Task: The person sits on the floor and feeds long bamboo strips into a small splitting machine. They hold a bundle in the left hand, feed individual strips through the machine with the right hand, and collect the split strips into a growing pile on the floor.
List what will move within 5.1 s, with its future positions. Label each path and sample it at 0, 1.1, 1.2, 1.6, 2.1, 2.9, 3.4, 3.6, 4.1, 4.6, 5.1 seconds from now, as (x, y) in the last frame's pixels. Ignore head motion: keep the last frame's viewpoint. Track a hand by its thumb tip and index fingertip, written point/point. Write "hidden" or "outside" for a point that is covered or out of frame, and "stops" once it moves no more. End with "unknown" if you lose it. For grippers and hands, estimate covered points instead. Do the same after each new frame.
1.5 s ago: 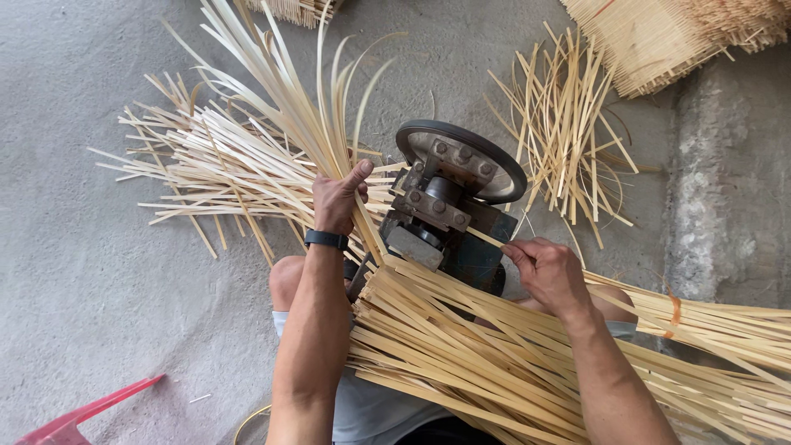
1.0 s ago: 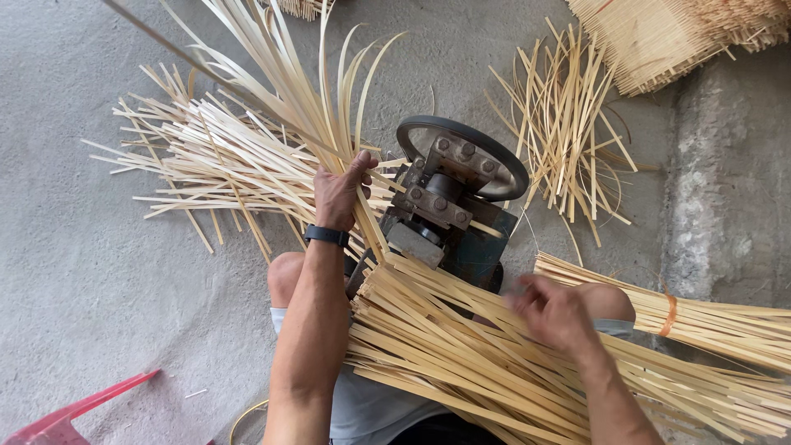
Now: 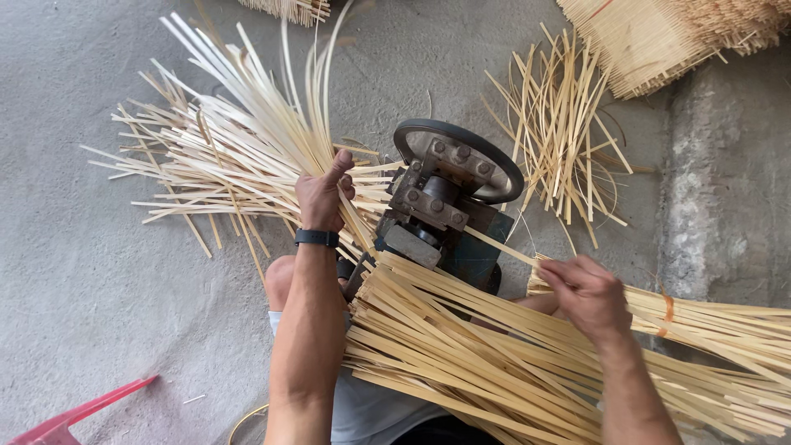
bunch of thin curling bamboo strips: (297, 136) (306, 130) (305, 131) (305, 131) (309, 132) stops
single bamboo strip: hidden (543, 320) (535, 318) (573, 294) (541, 265) hidden hidden hidden hidden hidden hidden
single bamboo strip: hidden hidden hidden hidden hidden (606, 224) (507, 94) stops
single bamboo strip: hidden hidden hidden hidden hidden hidden (528, 311) (538, 314) (568, 322) (584, 281) (516, 257)
left hand: (345, 153)/(342, 154) (360, 159)/(348, 159) (360, 160)/(347, 159) (361, 159)/(347, 160) (366, 164)/(352, 161) (365, 161)/(350, 162) (363, 163)/(349, 162) (365, 163)/(352, 163) (364, 162)/(348, 163) (366, 165)/(355, 164) (361, 159)/(357, 161)
right hand: (541, 274)/(541, 264) (539, 323)/(539, 322) (530, 322)/(531, 316) (585, 303)/(581, 298) (499, 293)/(502, 281) (598, 249)/(603, 240) (521, 313)/(521, 304) (533, 317)/(536, 299) (567, 325)/(568, 319) (589, 289)/(590, 285) (511, 324)/(518, 303)

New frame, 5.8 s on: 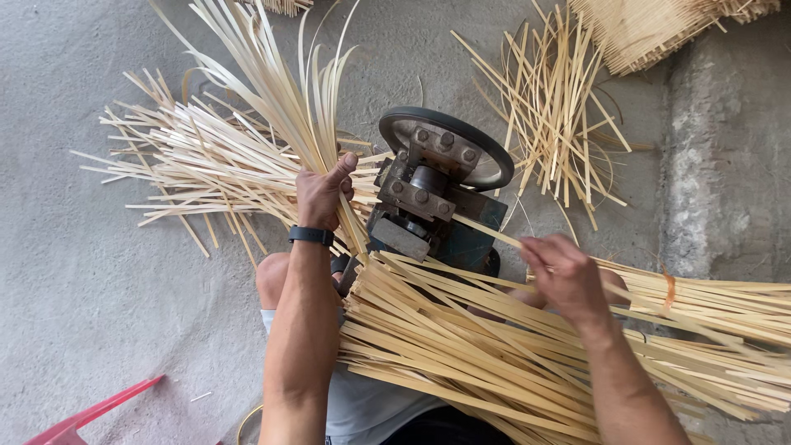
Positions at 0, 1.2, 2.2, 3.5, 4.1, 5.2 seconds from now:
bunch of thin curling bamboo strips: (300, 124) (295, 123) (298, 126) (292, 116) (272, 138) (244, 135)
single bamboo strip: hidden hidden hidden (547, 254) (473, 223) hidden
left hand: (352, 154)/(342, 154) (352, 157)/(338, 152) (356, 156)/(344, 155) (345, 150)/(337, 154) (346, 162)/(322, 164) (313, 160)/(299, 154)
right hand: (518, 250)/(519, 240) (503, 271)/(504, 260) (599, 278)/(600, 273) (553, 265)/(573, 276) (518, 294)/(519, 285) (558, 260)/(564, 257)

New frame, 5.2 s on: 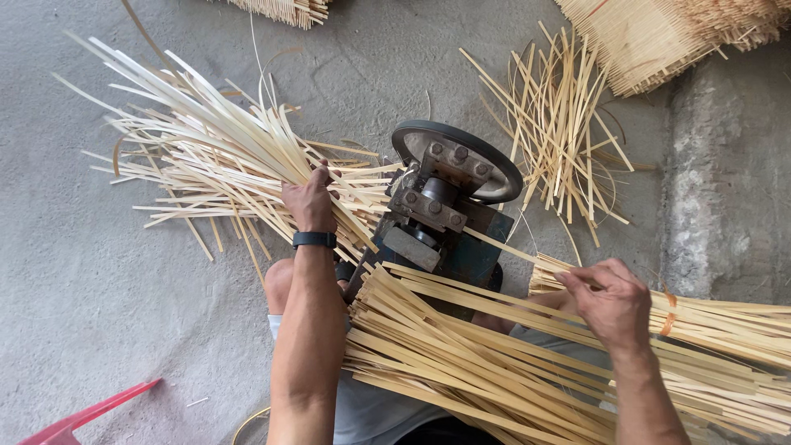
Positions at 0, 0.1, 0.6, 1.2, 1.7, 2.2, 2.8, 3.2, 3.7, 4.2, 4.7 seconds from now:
bunch of thin curling bamboo strips: (257, 142) (261, 139) (290, 114) (281, 117) (266, 124) (300, 132) (237, 139) (255, 145) (258, 138) (273, 141) (275, 131)
single bamboo strip: (556, 269) (540, 262) hidden hidden hidden hidden hidden hidden hidden hidden hidden
single bamboo strip: hidden hidden hidden (576, 220) (516, 250) (486, 230) hidden hidden hidden hidden hidden
single bamboo strip: hidden hidden hidden hidden hidden hidden (598, 278) (594, 276) (550, 251) hidden hidden
single bamboo strip: hidden hidden hidden hidden hidden hidden hidden hidden hidden (588, 283) (569, 269)
left hand: (323, 169)/(309, 162) (325, 164)/(312, 159) (327, 174)/(323, 153) (318, 168)/(325, 155) (332, 156)/(324, 155) (363, 165)/(349, 152) (288, 147)/(293, 156) (308, 151)/(308, 156) (321, 156)/(318, 158) (327, 156)/(323, 160) (338, 161)/(324, 157)
right hand: (562, 275)/(568, 272) (545, 271)/(549, 263) (482, 233)/(481, 207) (576, 231)/(574, 220) (513, 260)/(513, 246) (518, 297)/(525, 282) (610, 294)/(611, 282) (607, 288)/(611, 275) (514, 303)/(519, 291) (587, 292)/(588, 287) (499, 295)/(500, 282)

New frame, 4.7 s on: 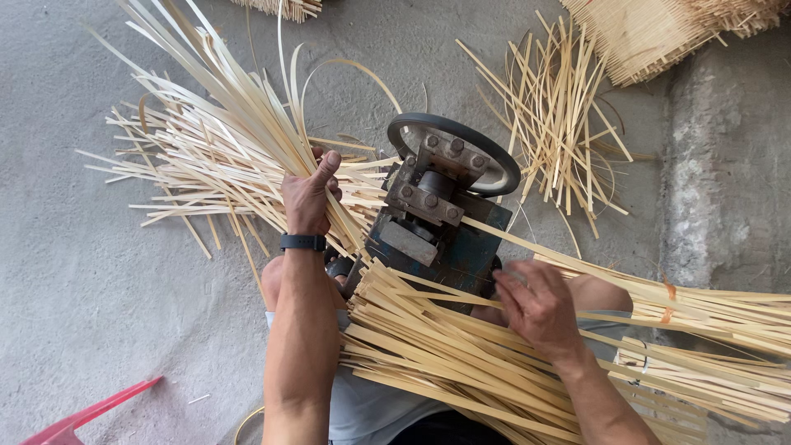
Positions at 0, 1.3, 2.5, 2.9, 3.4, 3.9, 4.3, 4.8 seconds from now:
bunch of thin curling bamboo strips: (269, 126) (289, 125) (279, 127) (290, 124) (290, 127) (289, 124) (293, 124) (292, 131)
single bamboo strip: hidden hidden (568, 292) (544, 258) hidden hidden hidden hidden
single bamboo strip: hidden hidden hidden (575, 368) (570, 373) (557, 257) (540, 259) hidden
left hand: (334, 156)/(320, 152) (352, 159)/(338, 153) (342, 155)/(330, 150) (356, 160)/(340, 157) stops
right hand: (498, 288)/(499, 275) (503, 315)/(504, 301) (570, 301)/(572, 293) (533, 280)/(537, 263) (567, 378)/(569, 372) (557, 265)/(554, 260) (540, 273)/(544, 257) (521, 346)/(524, 344)

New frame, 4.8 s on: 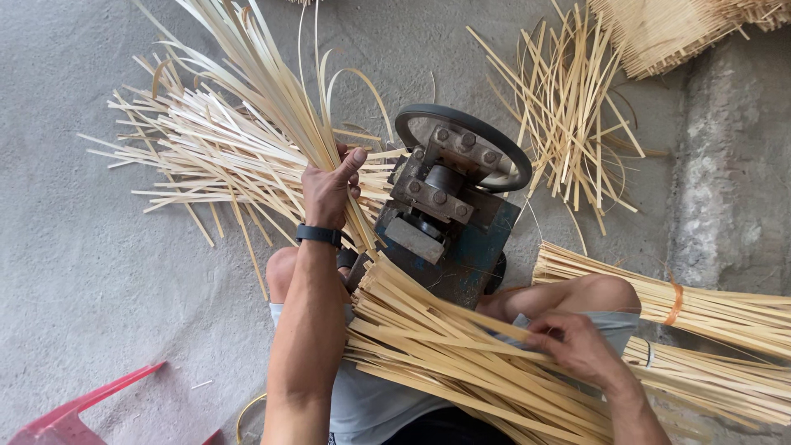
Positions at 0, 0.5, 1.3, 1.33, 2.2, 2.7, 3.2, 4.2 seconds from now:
bunch of thin curling bamboo strips: (297, 120) (297, 118) (311, 113) stops
single bamboo strip: (531, 335) (575, 299) (565, 266) (565, 266) hidden hidden hidden hidden
single bamboo strip: hidden hidden hidden hidden (547, 316) (582, 275) (571, 269) hidden
left hand: (359, 151)/(345, 149) (358, 151)/(343, 147) (372, 151)/(362, 150) (373, 151)/(362, 149) (371, 154)/(358, 149) (374, 154)/(359, 149) (375, 154)/(363, 150) (368, 154)/(355, 150)
right hand: (524, 343)/(527, 340) (577, 314)/(573, 304) (560, 277)/(568, 263) (555, 284)/(560, 269) (542, 319)/(541, 312) (588, 280)/(589, 273) (578, 290)/(591, 282) (568, 308)/(565, 307)

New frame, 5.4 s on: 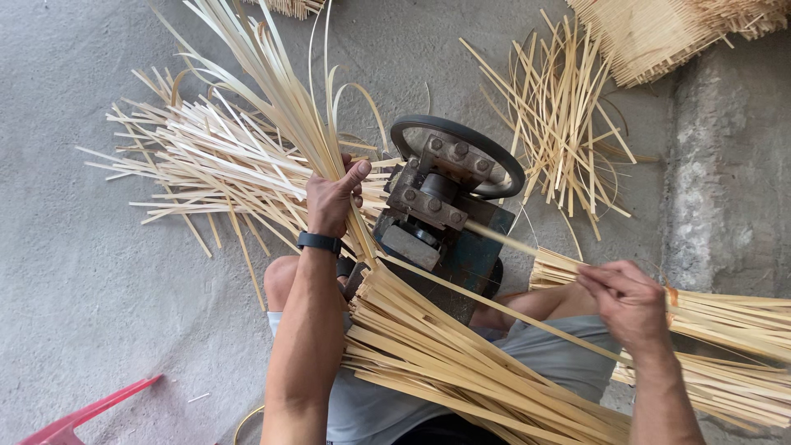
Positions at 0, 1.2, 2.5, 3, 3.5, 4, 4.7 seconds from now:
bunch of thin curling bamboo strips: (305, 126) (307, 125) (256, 120) (492, 119) (708, 126) (566, 117) (566, 117)
large loose bundle of flat bamboo strips: (482, 381) (482, 381) (530, 354) (555, 371) (554, 347) (520, 348) (481, 354)
single bamboo strip: (525, 319) (576, 273) hidden hidden hidden hidden hidden
left hand: (365, 164)/(350, 157) (369, 164)/(353, 157) (317, 148)/(315, 145) (522, 252)/(527, 236) (542, 372)/(525, 291) (403, 379)/(401, 372) (456, 336)/(454, 314)
right hand: (579, 280)/(577, 272) (586, 279)/(588, 282) (500, 322)/(522, 282) (565, 280)/(546, 199) (684, 152)/(670, 157) (521, 257)/(520, 241) (498, 381)/(477, 330)

